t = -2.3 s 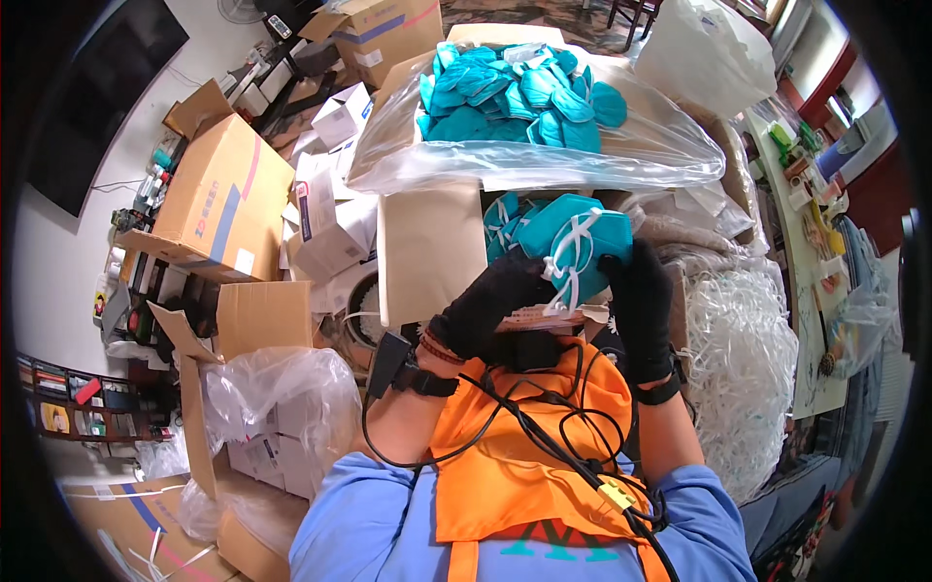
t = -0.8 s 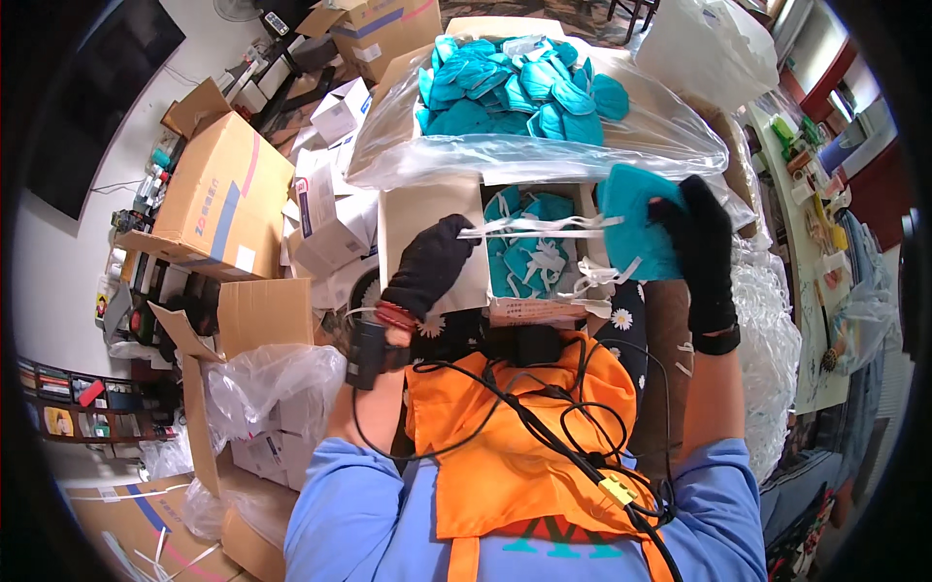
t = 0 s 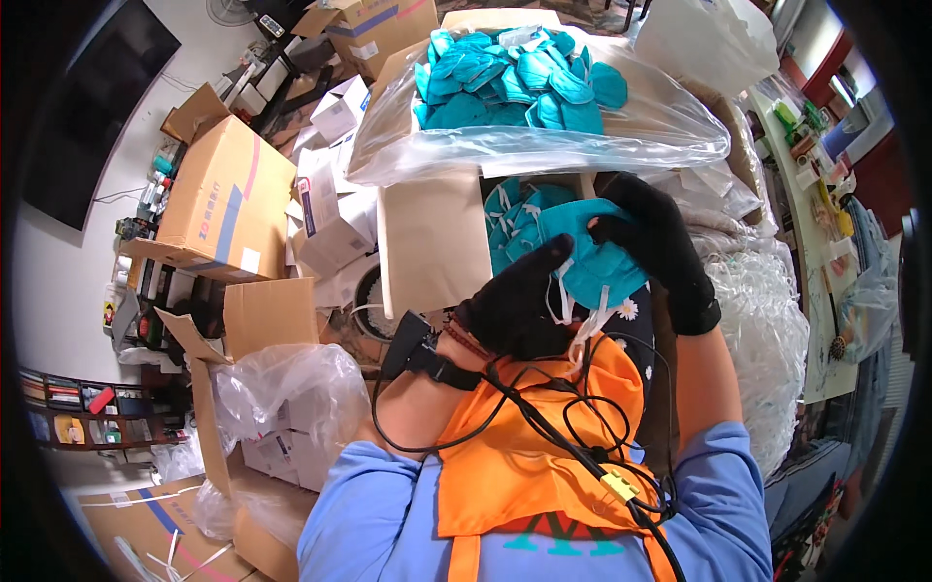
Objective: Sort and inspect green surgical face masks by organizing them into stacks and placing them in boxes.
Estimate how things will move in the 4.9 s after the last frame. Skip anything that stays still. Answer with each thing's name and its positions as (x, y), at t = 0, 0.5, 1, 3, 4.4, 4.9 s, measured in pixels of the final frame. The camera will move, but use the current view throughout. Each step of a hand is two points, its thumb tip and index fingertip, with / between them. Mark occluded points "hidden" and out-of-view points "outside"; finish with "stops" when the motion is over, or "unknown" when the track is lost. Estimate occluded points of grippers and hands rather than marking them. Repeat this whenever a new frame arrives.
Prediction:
stack of teal face masks: (594, 250) (560, 212) (529, 208) (576, 232) (540, 87) (540, 87)
bunch of white elastic straps: (580, 323) (570, 294) (562, 268) (606, 284) (617, 274) (632, 259)
left hand: (571, 245)/(609, 244) (557, 230)/(554, 222) (538, 218)/(541, 227) (579, 248)/(576, 229) (586, 129)/(610, 152) (608, 294)/(617, 280)
right hand: (601, 227)/(608, 210) (585, 244)/(606, 202) (588, 260)/(583, 233) (621, 223)/(617, 229) (666, 229)/(643, 221) (670, 218)/(666, 188)

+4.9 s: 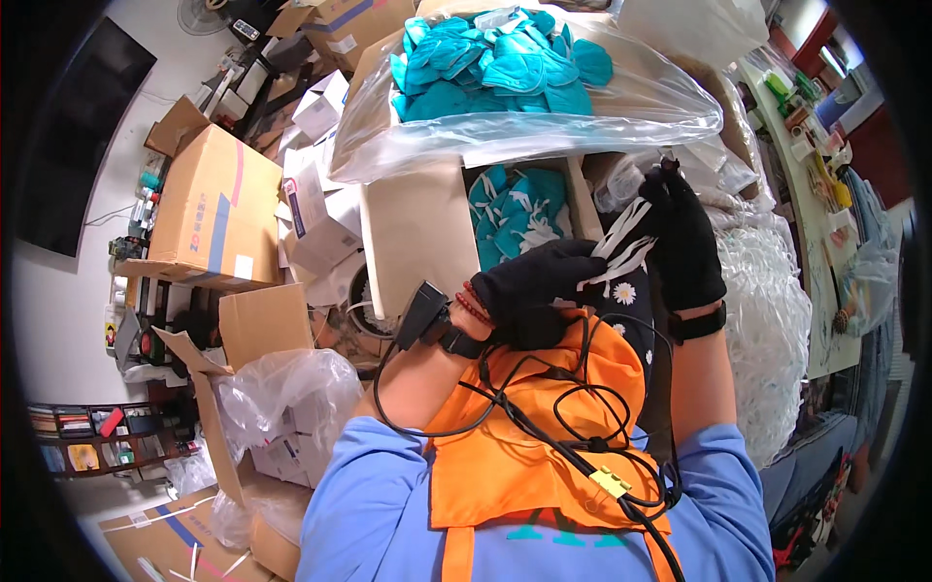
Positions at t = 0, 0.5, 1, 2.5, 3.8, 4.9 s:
bunch of white elastic straps: (623, 244) (626, 257) (627, 262) (582, 302) (582, 317) (592, 316)
left hand: (600, 283)/(609, 267) (588, 315)/(598, 296) (601, 323)/(614, 288) (576, 333)/(582, 310) (576, 305)/(578, 307) (573, 342)/(580, 327)
right hand: (662, 199)/(656, 167) (669, 205)/(668, 171) (671, 193)/(662, 162) (582, 317)/(578, 304) (592, 297)/(587, 303) (586, 291)/(600, 296)

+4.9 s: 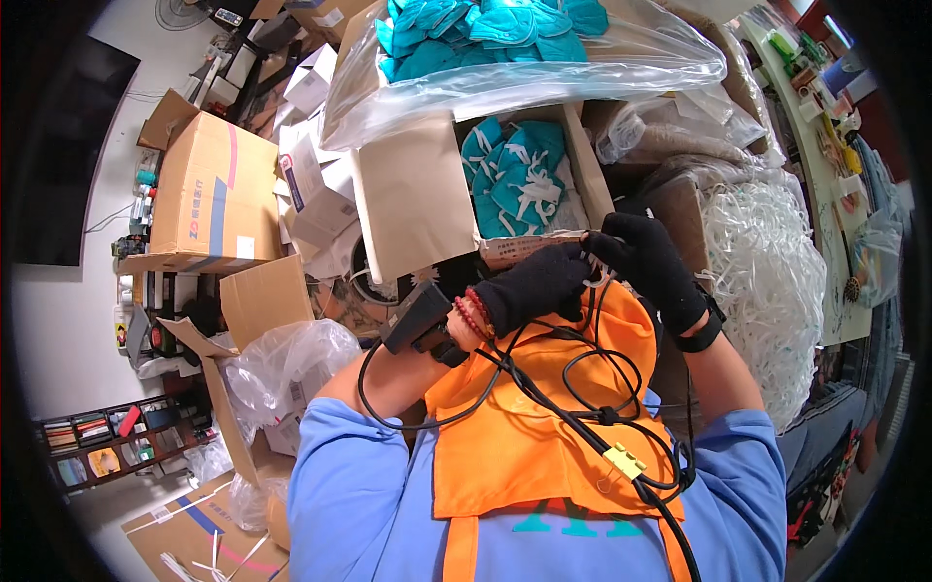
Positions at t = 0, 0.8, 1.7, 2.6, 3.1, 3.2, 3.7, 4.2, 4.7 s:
bunch of white elastic straps: (597, 271) (597, 273) (738, 393) (816, 252) (828, 212) (837, 212) (825, 227) (811, 242) hidden
left hand: (579, 299)/(585, 283) (583, 287)/(586, 267) (599, 369)/(629, 342) (348, 244)/(348, 244) (334, 205)/(336, 201) (329, 186)/(335, 184) (426, 164)/(434, 160) (516, 158)/(504, 141) (543, 196)/(529, 171)
right hand: (590, 243)/(604, 249) (576, 292)/(558, 253) (708, 327)/(677, 298) (758, 213)/(757, 187) (834, 197)/(836, 172) (838, 197)/(844, 178) (834, 281)/(849, 281) (804, 236)/(816, 218) (681, 245)/(688, 234)

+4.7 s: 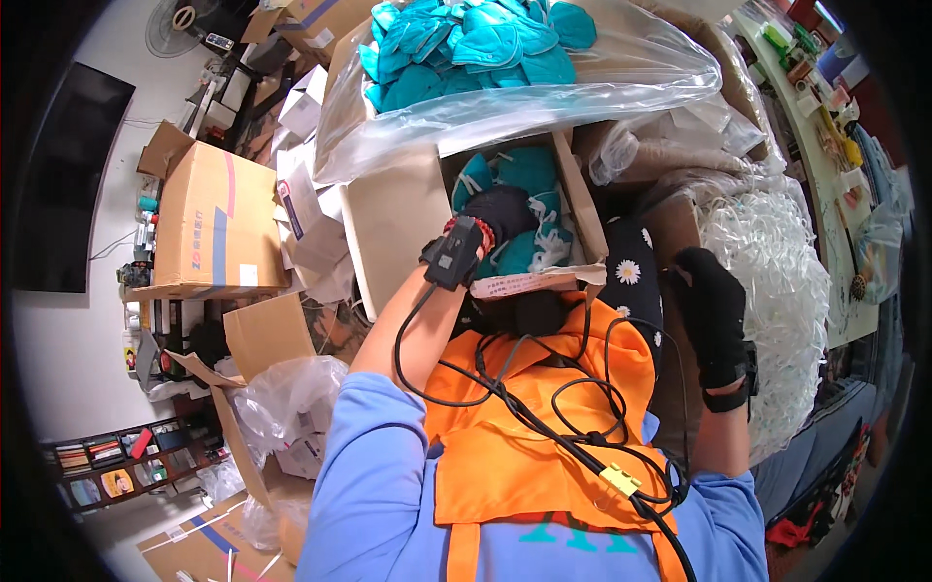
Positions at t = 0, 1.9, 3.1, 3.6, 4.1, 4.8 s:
stack of teal face masks: (513, 196) (499, 206) (503, 172) (422, 159) (517, 165) (493, 181)
bunch of white elastic straps: hidden (507, 227) (526, 243) (485, 234) (515, 266) (559, 214)
left hand: (536, 223)/(522, 197) (489, 205)/(483, 196) (511, 212)/(527, 193) (437, 186)/(454, 174) (515, 197)/(519, 190) (497, 208)/(504, 184)
right hand: (676, 274)/(683, 263) (577, 243)/(573, 222) (559, 173)/(554, 145) (608, 214)/(599, 203) (520, 226)/(512, 192) (595, 212)/(588, 184)

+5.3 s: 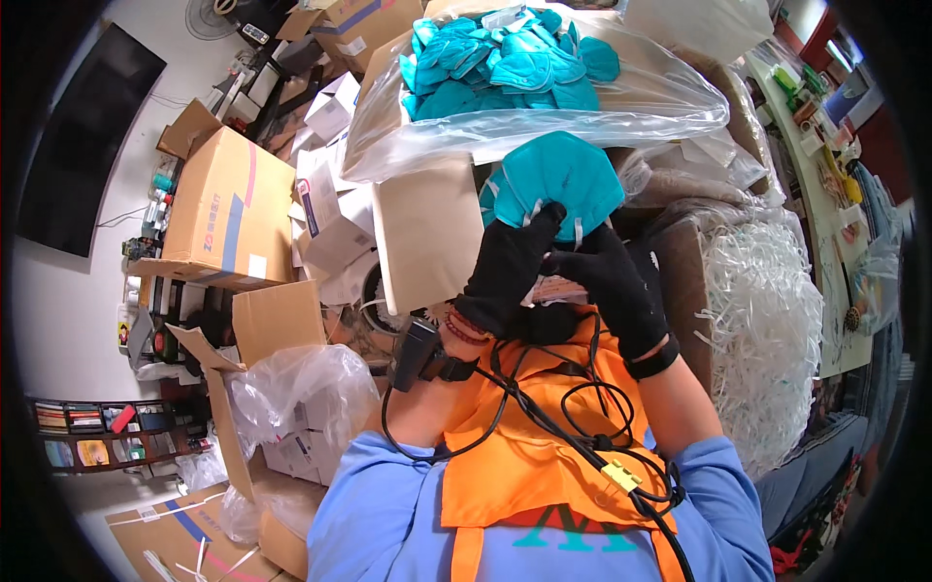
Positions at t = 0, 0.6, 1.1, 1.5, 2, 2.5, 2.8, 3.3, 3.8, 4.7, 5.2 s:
stack of teal face masks: (561, 182) (558, 237) (655, 238) (595, 197) (565, 223) (578, 205) (549, 53) (552, 77) stops
bunch of white elastic straps: (585, 264) (587, 310) (592, 292) (597, 274) (591, 302) (621, 269) (639, 249) (632, 256) (645, 245) (654, 275) (648, 272)
left hand: (559, 213)/(557, 201) (577, 275)/(578, 242) (614, 242)/(637, 272) (541, 237)/(563, 222) (566, 283)/(562, 247) (577, 273)/(582, 237) (548, 47)/(564, 79) (616, 285)/(633, 253) (609, 310)/(620, 289) (648, 282)/(655, 283) (638, 314)/(655, 275)
right hand: (556, 244)/(553, 212) (604, 256)/(599, 236) (668, 243)/(648, 220) (633, 217)/(623, 211) (628, 234)/(617, 239) (743, 195)/(746, 171) (661, 223)/(643, 218) (677, 194)/(667, 190) (693, 194)/(677, 187) (699, 209)/(682, 177) (676, 215)/(668, 187)

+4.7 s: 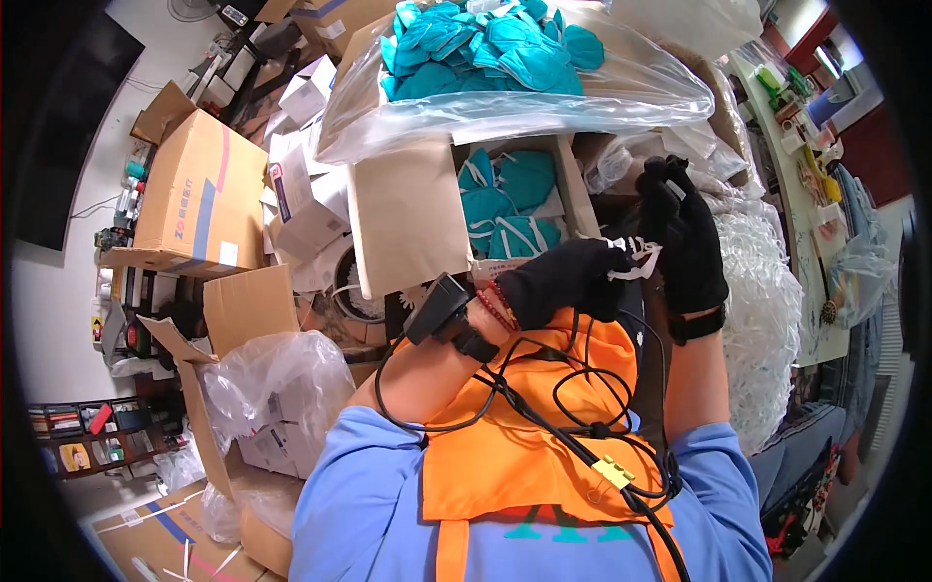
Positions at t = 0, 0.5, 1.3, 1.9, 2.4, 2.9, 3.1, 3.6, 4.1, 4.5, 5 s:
bunch of white elastic straps: (635, 258) (629, 255) (615, 256) (607, 250) (608, 251) (604, 241) (607, 252) (592, 257) (581, 283) (584, 291) (687, 412)
left hand: (630, 265)/(636, 266) (619, 297)/(636, 257) (617, 306)/(627, 279) (603, 242)/(622, 249) (606, 247)/(620, 261) (605, 249)/(611, 249) (605, 268)/(614, 259) (580, 296)/(595, 268) (565, 295)/(566, 271) (570, 330)/(588, 297) (583, 434)/(587, 423)
right hand: (681, 193)/(664, 162) (658, 199)/(650, 172) (658, 194)/(648, 180) (662, 192)/(638, 187) (637, 206)/(625, 191) (653, 203)/(637, 183) (655, 204)/(636, 187) (650, 216)/(664, 166) (578, 312)/(562, 294) (587, 301)/(565, 291) (694, 414)/(656, 431)

